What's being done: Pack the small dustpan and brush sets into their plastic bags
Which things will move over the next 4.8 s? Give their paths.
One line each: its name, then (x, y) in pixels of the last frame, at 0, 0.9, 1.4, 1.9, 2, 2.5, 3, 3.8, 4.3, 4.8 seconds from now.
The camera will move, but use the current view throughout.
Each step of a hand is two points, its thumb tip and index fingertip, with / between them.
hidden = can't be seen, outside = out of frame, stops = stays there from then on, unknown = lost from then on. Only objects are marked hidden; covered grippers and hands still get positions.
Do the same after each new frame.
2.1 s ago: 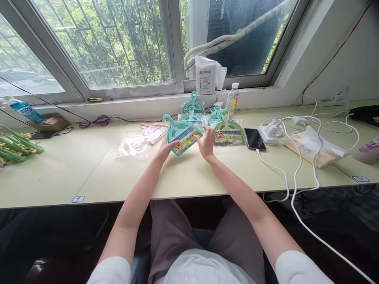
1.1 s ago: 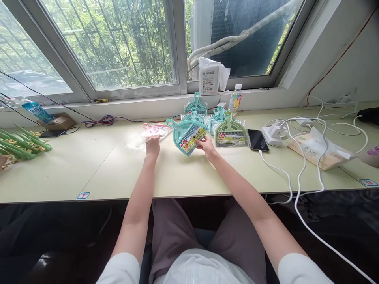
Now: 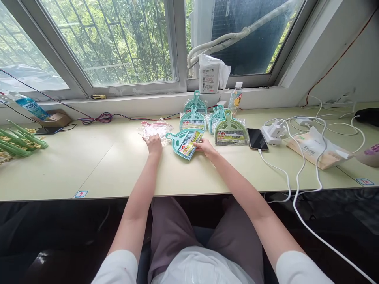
teal dustpan and brush set: (185, 143) (185, 136) (185, 133) (189, 129) (189, 128) (192, 127) (192, 126) (193, 128) (191, 128) (195, 125)
clear plastic bag: (152, 136) (170, 122) (178, 118) (187, 121) (187, 121) (192, 123) (192, 124) (194, 127) (191, 127) (195, 125)
left hand: (160, 142)/(161, 134) (171, 134)/(171, 129) (169, 129)/(171, 126) (182, 138)/(184, 132) (183, 139)/(183, 130) (192, 143)/(187, 132) (188, 141)/(186, 133) (188, 144)/(187, 135) (186, 143)/(186, 134) (190, 142)/(194, 136)
right hand: (192, 143)/(194, 140) (190, 139)/(193, 137) (190, 137)/(192, 137) (193, 135)/(196, 135) (193, 135)/(196, 134) (196, 134)/(199, 134) (196, 134)/(199, 133) (206, 127)/(200, 131) (195, 134)/(196, 133) (199, 133)/(201, 132)

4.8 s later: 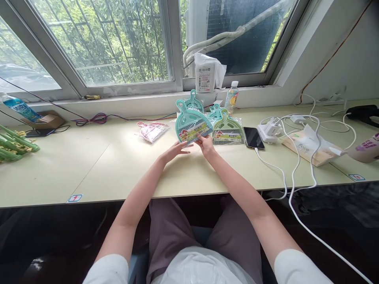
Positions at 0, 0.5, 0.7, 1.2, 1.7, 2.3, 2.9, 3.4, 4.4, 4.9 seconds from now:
teal dustpan and brush set: (192, 125) (189, 128) (190, 127) (189, 132) (178, 130) (186, 132) (188, 129) (187, 127) (227, 131) (228, 128)
clear plastic bag: (192, 125) (189, 128) (190, 127) (189, 132) (178, 131) (186, 133) (188, 129) (187, 129) (227, 132) (228, 128)
left hand: (187, 142)/(191, 136) (178, 132)/(185, 132) (177, 132)/(185, 131) (184, 141)/(184, 136) (171, 139)/(172, 134) (179, 144)/(182, 139) (182, 147)/(172, 125) (173, 136)/(174, 134) (160, 144)/(160, 139) (149, 142)/(138, 137)
right hand: (196, 133)/(198, 132) (193, 134)/(195, 132) (194, 134)/(196, 133) (194, 136)/(195, 135) (199, 137)/(194, 129) (198, 135)/(200, 129) (199, 134)/(202, 130) (196, 134)/(202, 131) (239, 139)/(244, 132) (241, 134)/(244, 127)

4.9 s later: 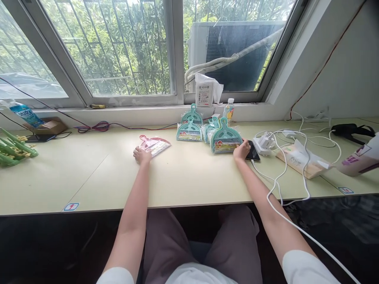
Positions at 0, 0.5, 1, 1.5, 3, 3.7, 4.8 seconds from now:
pink dustpan: (155, 145) (160, 145) (165, 146) (164, 143) (180, 142) (182, 144) (181, 146)
pink brush with white bristles: (156, 146) (161, 146) (166, 146) (165, 145) (181, 144) (182, 145) (178, 150)
right hand: (239, 146)/(241, 140) (235, 144)/(237, 137) (235, 143)/(238, 138) (235, 147)/(240, 140) (187, 147)/(193, 143) (189, 146)/(193, 142) (181, 149)/(182, 141)

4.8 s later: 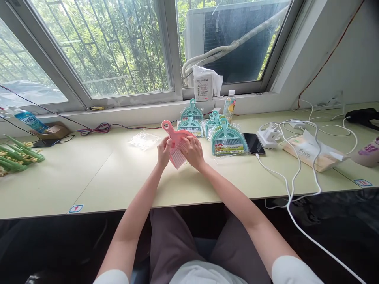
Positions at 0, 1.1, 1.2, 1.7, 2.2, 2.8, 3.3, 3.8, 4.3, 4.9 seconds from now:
pink dustpan: (179, 144) (184, 153) (184, 153) (164, 149) (167, 160) (169, 152) (182, 159) (182, 163) (181, 163) (177, 144)
pink brush with white bristles: (177, 148) (182, 154) (182, 154) (193, 150) (189, 157) (182, 159) (181, 157) (181, 161) (181, 161) (177, 146)
left hand: (170, 139)/(172, 137) (175, 140)/(179, 145) (175, 140)/(179, 146) (155, 140)/(156, 146) (157, 147)/(159, 150) (166, 141)/(168, 141) (178, 146)/(181, 144) (179, 150)/(180, 151) (180, 151)/(180, 152) (171, 143)/(173, 139)
right hand: (181, 147)/(181, 138) (181, 143)/(184, 147) (181, 143)/(184, 147) (194, 133)/(191, 145) (192, 147)/(193, 149) (182, 147)/(185, 150) (186, 141)/(187, 141) (181, 150)/(185, 155) (181, 151)/(184, 154) (195, 138)/(190, 140)

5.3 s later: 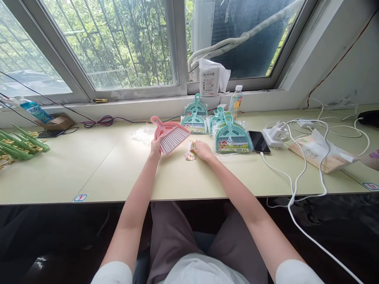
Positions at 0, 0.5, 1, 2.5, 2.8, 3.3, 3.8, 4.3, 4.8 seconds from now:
pink dustpan: (170, 136) (174, 138) (182, 137) (181, 135) (183, 135) (184, 135) (184, 136) (190, 135) (188, 137)
pink brush with white bristles: (171, 137) (175, 139) (182, 138) (181, 136) (183, 135) (184, 136) (184, 137) (190, 135) (188, 137)
colorful paper label: (191, 151) (189, 157) (186, 144) (186, 141) (188, 141) (188, 142) (188, 142) (194, 140) (192, 141)
clear plastic bag: (144, 134) (144, 134) (144, 134) (144, 134) (144, 134) (144, 134) (144, 134) (147, 136) (153, 142)
left hand: (165, 134)/(164, 131) (169, 137)/(167, 133) (180, 140)/(180, 134) (180, 143)/(177, 133) (180, 140)/(179, 131) (180, 145)/(180, 135) (178, 140)/(179, 135) (162, 145)/(160, 136) (162, 146)/(167, 142)
right hand: (191, 149)/(191, 142) (188, 156)/(183, 150) (185, 142)/(190, 140) (190, 138)/(193, 141) (189, 141)/(190, 140) (189, 141)/(191, 140) (189, 142)/(191, 140) (194, 141)/(196, 139) (194, 142)/(195, 140)

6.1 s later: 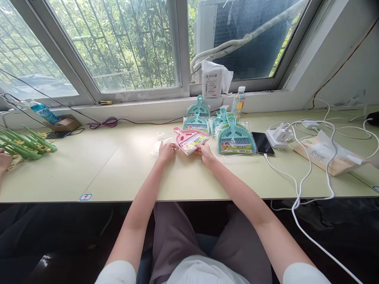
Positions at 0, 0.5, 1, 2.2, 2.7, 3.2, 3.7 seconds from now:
clear plastic bag: (165, 147) (161, 143) (158, 144) (174, 123) (177, 124) (179, 130) (183, 130)
left hand: (174, 150)/(178, 149) (170, 150)/(175, 146) (164, 150)/(169, 147) (162, 135)/(152, 127) (173, 136)/(176, 131) (175, 140)/(178, 136) (176, 140)/(182, 139)

